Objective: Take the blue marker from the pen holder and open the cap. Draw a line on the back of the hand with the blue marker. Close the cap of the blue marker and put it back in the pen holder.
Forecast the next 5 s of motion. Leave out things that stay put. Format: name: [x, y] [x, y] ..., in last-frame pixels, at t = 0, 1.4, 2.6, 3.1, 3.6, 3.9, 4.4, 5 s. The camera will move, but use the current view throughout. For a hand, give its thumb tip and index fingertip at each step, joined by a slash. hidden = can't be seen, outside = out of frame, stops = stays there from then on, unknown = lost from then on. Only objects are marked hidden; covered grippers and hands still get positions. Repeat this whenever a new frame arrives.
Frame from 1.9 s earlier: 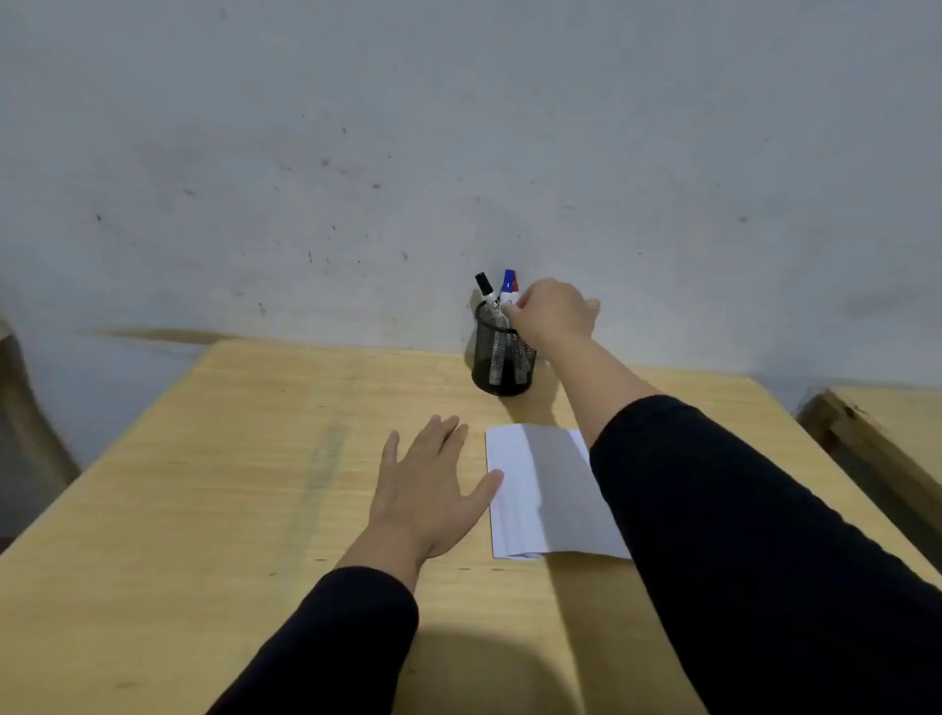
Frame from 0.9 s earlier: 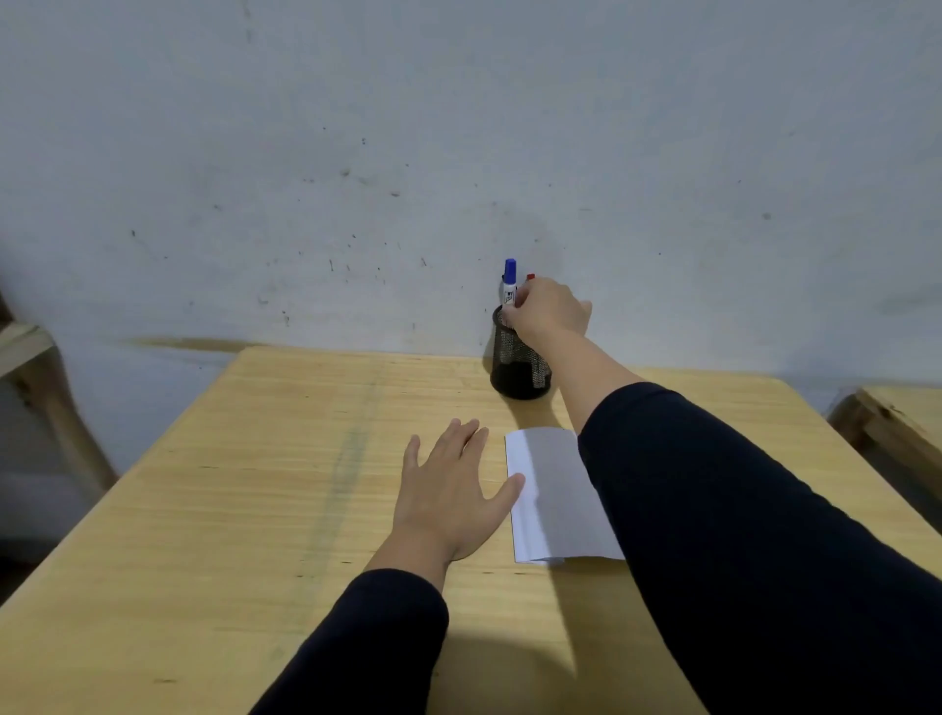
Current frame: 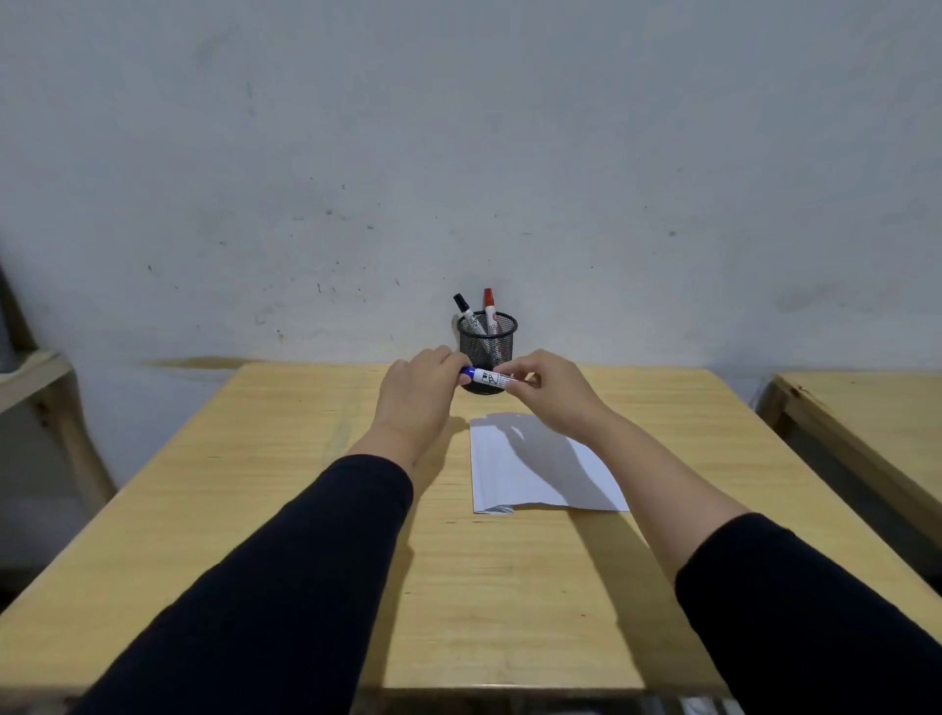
blue marker: [500, 380] [531, 360] [507, 381] [528, 372] [538, 337] [541, 325] [535, 334] [499, 330]
blue marker cap: [468, 372] [452, 416] [451, 426] [452, 402] [452, 376] [469, 361] [481, 373] [476, 325]
left hand: [463, 364]/[464, 361] [460, 413]/[437, 396] [481, 439]/[424, 401] [460, 419]/[465, 388] [460, 380]/[455, 366] [474, 368]/[471, 355] [487, 377]/[488, 370] [470, 376]/[437, 353]
right hand: [506, 378]/[489, 369] [489, 369]/[497, 373] [481, 386]/[480, 409] [512, 358]/[491, 389] [517, 327]/[501, 359] [519, 315]/[499, 349] [510, 333]/[496, 364] [500, 330]/[499, 320]

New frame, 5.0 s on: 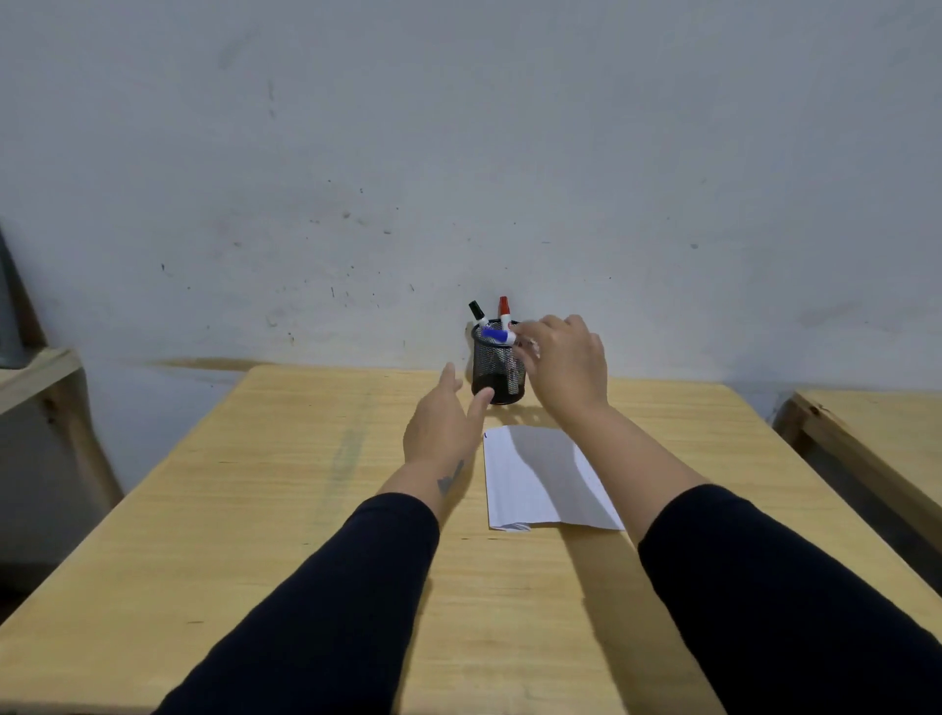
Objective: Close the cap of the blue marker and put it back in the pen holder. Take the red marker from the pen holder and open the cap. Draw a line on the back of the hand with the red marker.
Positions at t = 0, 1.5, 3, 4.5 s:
blue marker cap: [493, 335] [511, 306] stops
red marker: [506, 336] [507, 314] [556, 376] [533, 395]
red marker cap: [503, 305] [505, 277] [507, 389] [468, 442]
left hand: [487, 387]/[452, 362] [469, 444]/[446, 413] [503, 390]/[513, 393] [500, 451]/[457, 409]
right hand: [518, 340]/[517, 330] [509, 287]/[511, 292] [533, 369]/[524, 389] [503, 394]/[507, 415]

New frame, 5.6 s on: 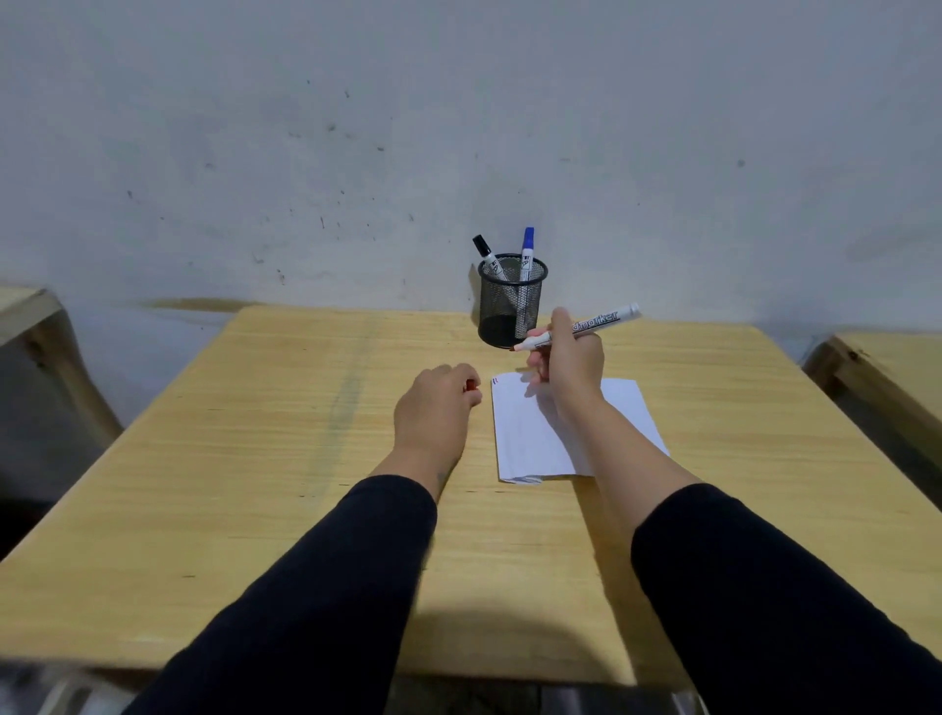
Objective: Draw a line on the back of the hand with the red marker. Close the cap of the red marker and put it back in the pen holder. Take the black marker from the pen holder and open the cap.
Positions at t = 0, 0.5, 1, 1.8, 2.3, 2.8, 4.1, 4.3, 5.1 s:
red marker: [575, 329] [606, 275] [599, 292] [539, 266] [533, 236] [514, 284] stops
red marker cap: [469, 385] [504, 317] [522, 328] [516, 258] [545, 190] [520, 240] stops
black marker: [499, 274] [499, 274] [499, 274] [499, 274] [499, 274] [499, 274] [562, 302] [566, 337] [586, 300]
black marker cap: [481, 245] [481, 245] [481, 245] [481, 245] [481, 245] [481, 245] [541, 243] [533, 283] [519, 307]
left hand: [473, 383]/[473, 376] [495, 324]/[497, 319] [523, 336]/[528, 329] [485, 347]/[456, 310] [467, 388]/[447, 355] [468, 389]/[448, 356] [503, 283]/[496, 233] [516, 286]/[531, 254] [515, 307]/[525, 305]
right hand: [556, 314]/[529, 339] [576, 264]/[552, 297] [565, 292]/[548, 314] [545, 274]/[540, 263] [539, 222]/[542, 207] [525, 260]/[541, 234] [550, 261]/[544, 236] [545, 299]/[564, 268] [563, 287]/[555, 297]

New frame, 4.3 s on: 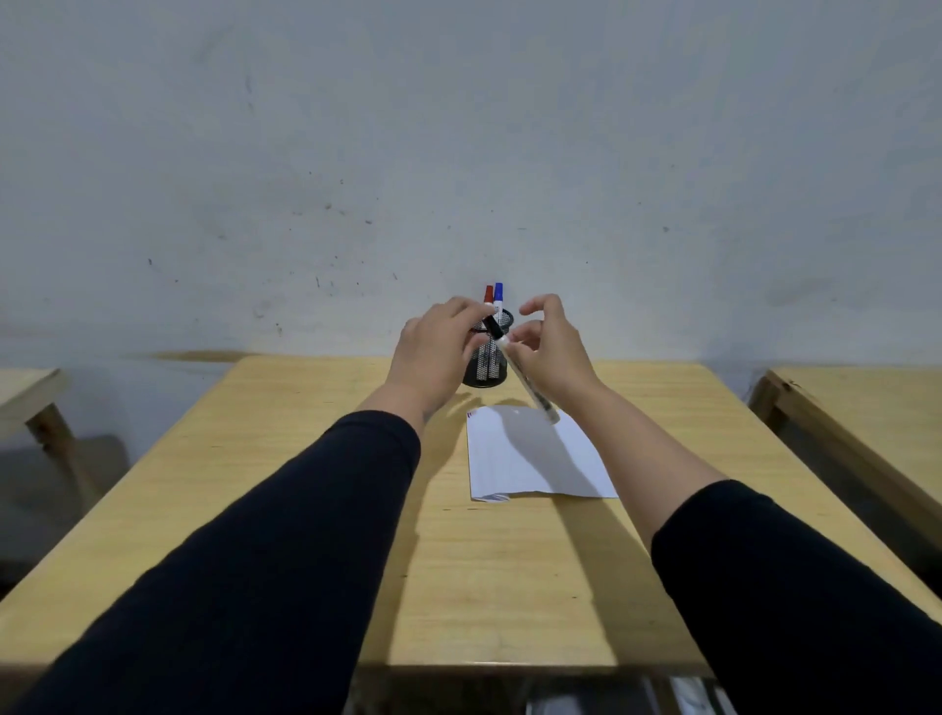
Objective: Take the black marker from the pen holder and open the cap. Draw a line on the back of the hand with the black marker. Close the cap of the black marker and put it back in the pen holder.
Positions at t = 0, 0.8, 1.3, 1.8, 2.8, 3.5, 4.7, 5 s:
black marker: [521, 370] [536, 340] [538, 333] [533, 349] [511, 374] [513, 374] [558, 304] [553, 312]
black marker cap: [493, 327] [484, 347] [466, 389] [451, 424] [452, 426] [452, 426] [468, 341] [483, 343]
left hand: [480, 330]/[492, 304] [480, 347]/[489, 346] [463, 351]/[475, 370] [448, 431]/[442, 430] [485, 437]/[431, 395] [485, 436]/[431, 394] [473, 352]/[472, 337] [487, 352]/[487, 335]
right hand: [505, 340]/[519, 314] [520, 331]/[514, 339] [528, 327]/[519, 332] [526, 344]/[520, 355] [480, 370]/[486, 394] [485, 380]/[486, 399] [534, 300]/[516, 322] [527, 313]/[511, 334]

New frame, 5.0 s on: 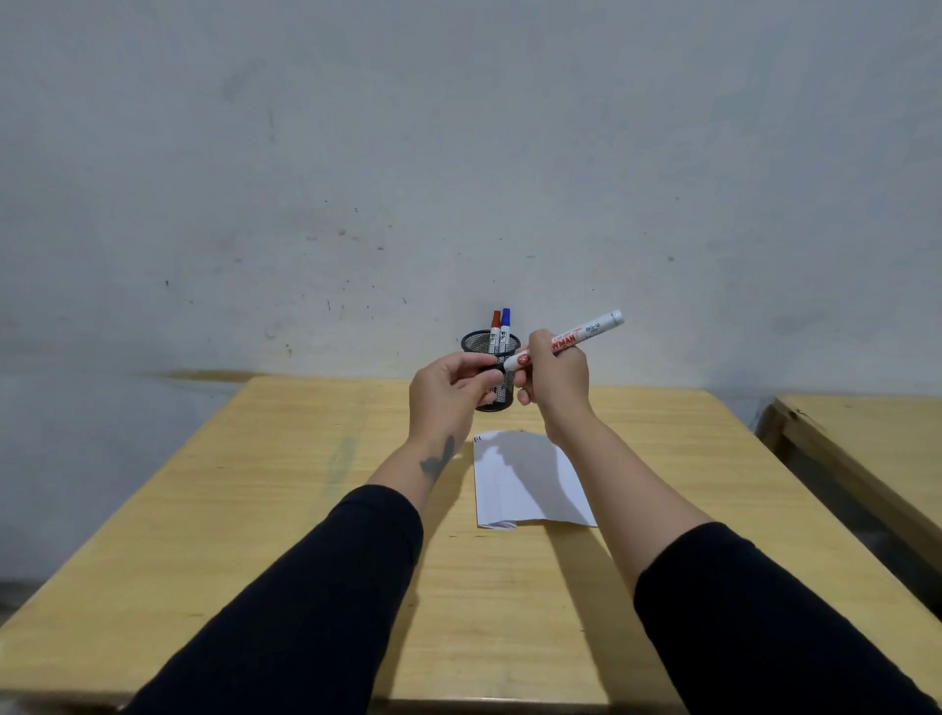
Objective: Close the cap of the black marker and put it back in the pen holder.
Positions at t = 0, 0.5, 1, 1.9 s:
black marker: [562, 341] [554, 358] [503, 376] [474, 346]
black marker cap: [492, 369] [490, 378] [474, 378] [476, 309]
left hand: [496, 378]/[496, 362] [496, 384]/[495, 369] [475, 377]/[476, 365] [461, 452]/[440, 420]
right hand: [536, 340]/[520, 361] [528, 358]/[512, 374] [505, 375]/[500, 367] [476, 337]/[479, 340]

